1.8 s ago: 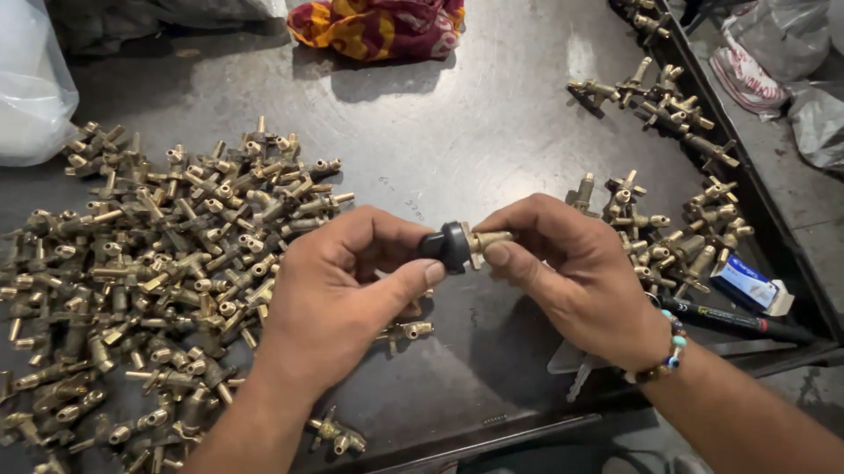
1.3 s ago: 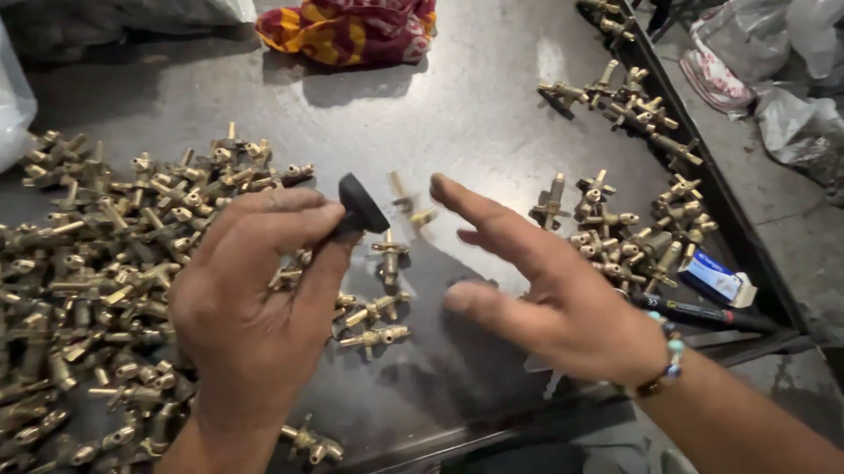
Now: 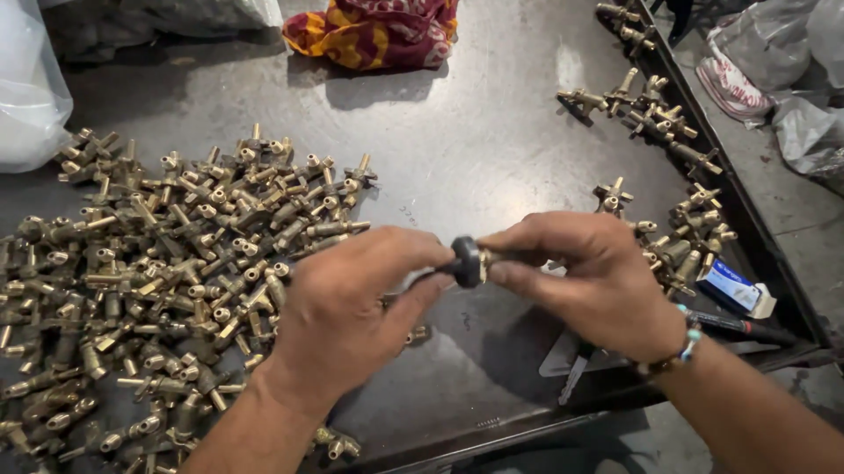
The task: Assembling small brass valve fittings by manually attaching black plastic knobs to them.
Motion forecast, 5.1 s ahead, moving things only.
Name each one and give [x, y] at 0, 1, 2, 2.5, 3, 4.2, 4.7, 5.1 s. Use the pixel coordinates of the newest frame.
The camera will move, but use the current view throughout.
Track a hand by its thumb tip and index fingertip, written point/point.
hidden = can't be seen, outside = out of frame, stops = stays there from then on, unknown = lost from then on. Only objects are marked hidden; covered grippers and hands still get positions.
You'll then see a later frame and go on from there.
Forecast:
black plastic knob: [463, 262] [364, 203] [439, 252] [442, 260] [374, 202] [437, 258] [437, 246] [438, 259]
brass valve fitting: [491, 263] [370, 277] hidden hidden hidden hidden hidden hidden
brass valve fitting: [612, 196] hidden [483, 252] [480, 258] [407, 260] hidden hidden hidden
brass valve fitting: hidden hidden hidden hidden hidden [506, 215] [479, 246] [469, 259]
left hand: [440, 276]/[441, 245] [347, 220]/[326, 199] [416, 265]/[413, 246] [421, 289]/[417, 259] [369, 223]/[345, 204] [417, 283]/[414, 253] [420, 263]/[410, 239] [416, 276]/[413, 252]
right hand: [497, 279]/[483, 250] [511, 254]/[492, 203] [499, 263]/[497, 244] [485, 272]/[482, 251] [530, 240]/[513, 174] [510, 237]/[511, 213] [510, 237]/[488, 239] [486, 271]/[471, 259]

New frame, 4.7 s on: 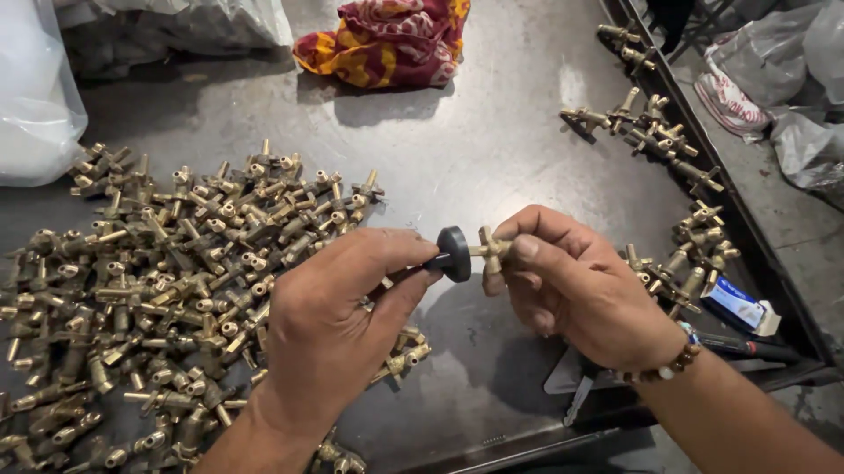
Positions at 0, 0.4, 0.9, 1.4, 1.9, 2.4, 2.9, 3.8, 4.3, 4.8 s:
black plastic knob: [452, 254] [451, 267] [464, 278] [368, 217] [432, 254] [450, 265] [458, 269] [386, 216] [440, 253] [461, 270]
brass valve fitting: [493, 254] [483, 267] [497, 276] [400, 361] stops
brass valve fitting: hidden hidden hidden hidden [526, 271] [507, 241] [489, 272] [428, 216] hidden hidden
brass valve fitting: hidden hidden hidden hidden hidden hidden hidden [544, 327] [538, 287] [500, 268]
left hand: [435, 270]/[426, 248] [430, 284]/[427, 260] [440, 293]/[445, 274] [358, 240]/[329, 221] [417, 278]/[411, 254] [434, 288]/[429, 258] [440, 290]/[439, 260] [378, 243]/[358, 225] [419, 272]/[416, 245] [441, 284]/[436, 258]
right hand: [522, 246]/[500, 247] [498, 279]/[483, 267] [505, 258]/[495, 285] [534, 261]/[515, 189] [547, 285]/[533, 258] [531, 246]/[510, 228] [502, 269]/[478, 268] [508, 266]/[476, 194] [558, 303]/[547, 275] [524, 264]/[504, 265]

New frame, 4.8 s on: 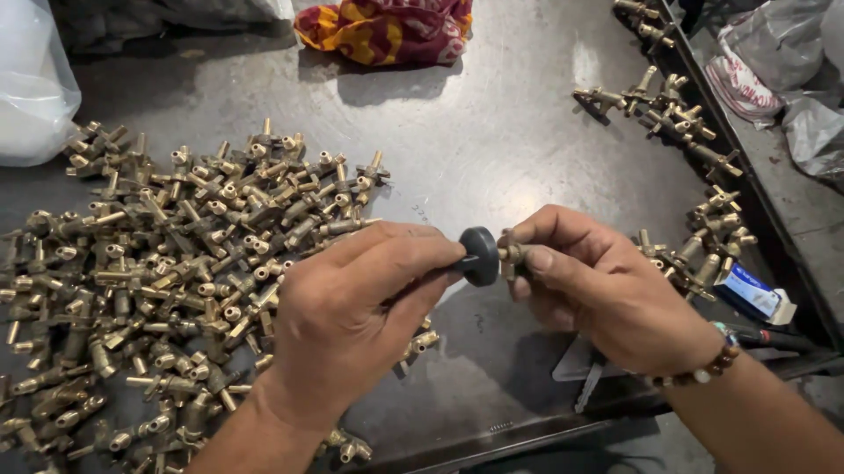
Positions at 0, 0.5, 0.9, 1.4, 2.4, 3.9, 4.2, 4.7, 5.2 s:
black plastic knob: [477, 257] [470, 266] [484, 273] [423, 223] [478, 261] [425, 226] [475, 258] [461, 263] [464, 263]
brass valve fitting: [514, 255] [506, 269] [515, 276] hidden hidden hidden hidden hidden hidden
brass valve fitting: hidden hidden hidden [588, 265] [522, 256] hidden hidden hidden hidden
handful of brass valve fittings: [690, 132] [690, 132] [690, 132] [690, 132] [690, 132] [690, 132] [690, 132] [690, 132] [603, 194]
left hand: [455, 272]/[451, 244] [451, 285]/[452, 263] [460, 296]/[466, 279] [408, 241]/[390, 222] [456, 282]/[455, 252] [408, 247]/[394, 218] [445, 285]/[444, 254] [435, 288]/[436, 262] [440, 287]/[441, 261]
right hand: [538, 252]/[517, 253] [514, 282]/[500, 260] [524, 246]/[513, 286] [590, 256]/[582, 221] [540, 263]/[529, 247] [573, 242]/[594, 158] [633, 236]/[691, 154] [576, 221]/[598, 149] [579, 205]/[580, 184]

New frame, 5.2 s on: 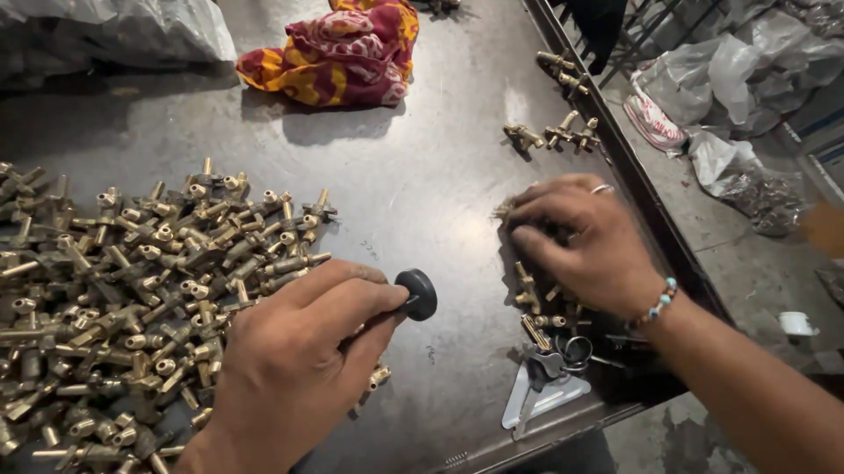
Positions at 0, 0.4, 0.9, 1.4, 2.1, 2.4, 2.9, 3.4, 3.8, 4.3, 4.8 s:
black plastic knob: [415, 295] [410, 290] [409, 281] [410, 279] [413, 290] [406, 294] [398, 280] [410, 286] [408, 287] [389, 266] [399, 269]
brass valve fitting: hidden [481, 297] [461, 261] [450, 269] [447, 285] [438, 289] [436, 279] [444, 287] [436, 288] [461, 242] hidden
brass valve fitting: hidden hidden hidden [570, 224] [570, 224] [570, 224] [570, 224] [570, 224] [570, 224] [570, 224] [541, 223]
handful of brass valve fittings: [541, 224] [521, 272] [554, 267] [585, 263] stops
left hand: [393, 320]/[393, 295] [390, 315]/[393, 289] [390, 307]/[387, 276] [391, 303]/[388, 271] [394, 310]/[391, 282] [389, 312]/[386, 285] [378, 302]/[380, 277] [392, 302]/[392, 274] [388, 302]/[389, 278] [374, 295]/[373, 269] [382, 293]/[371, 265]
right hand: [524, 230]/[523, 211] [501, 301]/[490, 261] [479, 278]/[471, 258] [470, 262]/[456, 263] [460, 287]/[442, 287] [453, 291]/[439, 293] [447, 289]/[441, 273] [456, 285]/[438, 281] [442, 305]/[438, 279] [474, 248]/[457, 268] [565, 232]/[561, 200]

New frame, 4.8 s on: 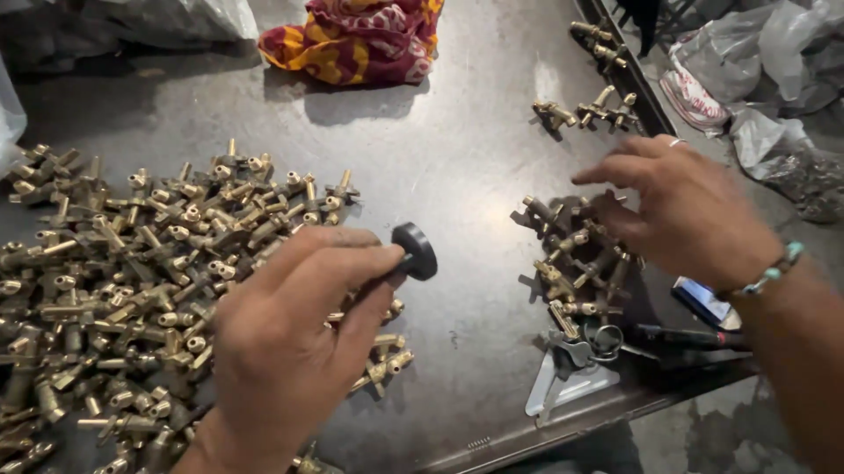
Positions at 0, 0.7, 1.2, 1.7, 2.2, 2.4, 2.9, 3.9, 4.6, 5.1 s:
black plastic knob: [413, 252] [431, 270] [425, 255] [435, 263] [416, 256] [431, 278] [399, 243] [425, 269] [391, 241] [418, 268]
brass valve fitting: [562, 207] [515, 205] [469, 236] [466, 259] [455, 255] [466, 273] hidden hidden hidden hidden
brass valve fitting: [541, 215] [541, 215] [541, 215] [541, 215] [541, 215] [541, 215] [512, 231] [458, 262] [487, 202] hidden
left hand: [397, 276]/[385, 247] [412, 292]/[409, 263] [406, 278]/[403, 250] [416, 281]/[413, 252] [404, 279]/[400, 246] [406, 302]/[413, 280] [384, 261]/[368, 236] [401, 286]/[400, 258] [391, 268]/[379, 252] [400, 290]/[397, 268]
right hand: [589, 218]/[585, 184] [513, 222]/[500, 179] [485, 214]/[468, 231] [464, 240]/[464, 271] [460, 262]/[444, 268] [470, 246]/[463, 280] [526, 211]/[542, 167] [466, 246]/[458, 267] [510, 198]/[488, 206] [524, 307]/[533, 258]

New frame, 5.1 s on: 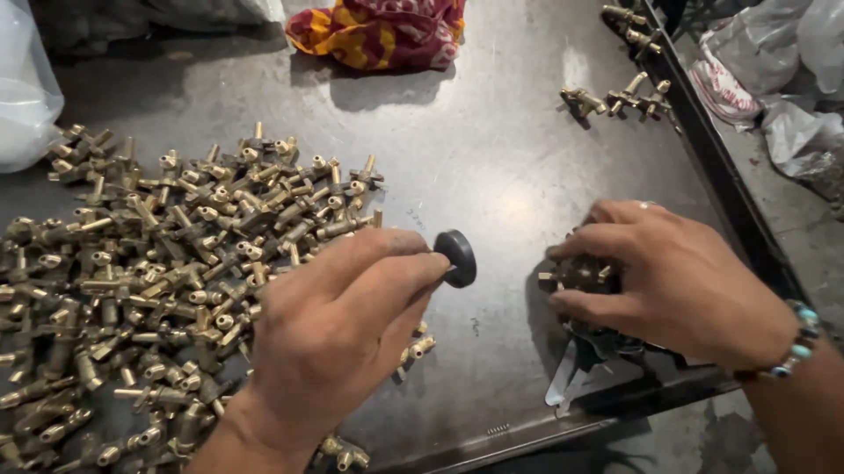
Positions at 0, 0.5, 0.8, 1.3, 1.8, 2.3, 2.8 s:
black plastic knob: [454, 258] [462, 268] [471, 270] [466, 274] [382, 208] [442, 252] [460, 257]
brass valve fitting: [575, 276] [522, 260] [505, 270] [504, 278] [403, 257] hidden hidden
brass valve fitting: hidden hidden hidden hidden [604, 241] [576, 243] [518, 247]
left hand: [433, 280]/[433, 258] [443, 287]/[442, 258] [450, 287]/[445, 260] [452, 292]/[449, 266] [370, 233]/[351, 211] [424, 273]/[418, 244] [438, 277]/[437, 249]
right hand: [553, 302]/[564, 251] [542, 280]/[527, 253] [513, 286]/[500, 263] [507, 295]/[496, 265] [479, 327]/[486, 211] [588, 254]/[572, 226] [531, 259]/[518, 231]

